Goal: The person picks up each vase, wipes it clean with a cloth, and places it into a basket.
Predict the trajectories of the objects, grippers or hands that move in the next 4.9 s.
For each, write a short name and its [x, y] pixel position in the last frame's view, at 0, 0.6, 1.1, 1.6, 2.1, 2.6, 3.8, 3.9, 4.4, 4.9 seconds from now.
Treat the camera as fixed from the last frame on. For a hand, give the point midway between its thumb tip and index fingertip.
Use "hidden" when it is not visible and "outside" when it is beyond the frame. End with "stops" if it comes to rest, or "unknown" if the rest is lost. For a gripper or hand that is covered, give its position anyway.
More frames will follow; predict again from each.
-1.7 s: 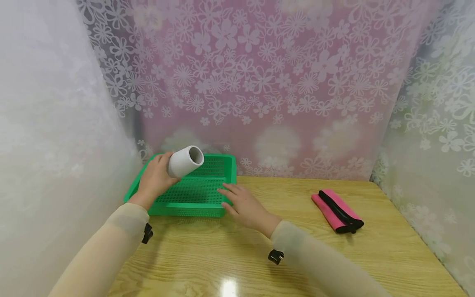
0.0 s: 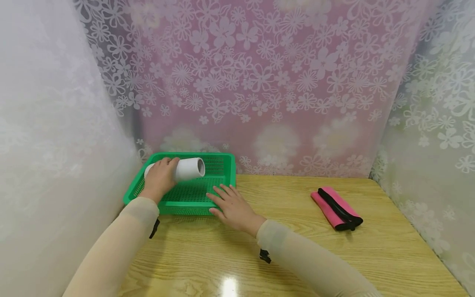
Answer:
white ceramic vase: [175, 171] [177, 177] [176, 182] stops
left hand: [184, 171] [186, 177] [187, 180] [190, 183] [189, 183] [185, 182] [183, 178] stops

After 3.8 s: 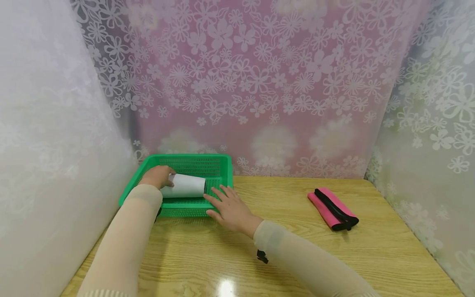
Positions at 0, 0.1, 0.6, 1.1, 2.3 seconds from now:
left hand: [180, 179] [180, 179] [181, 179] [182, 180] [193, 173]

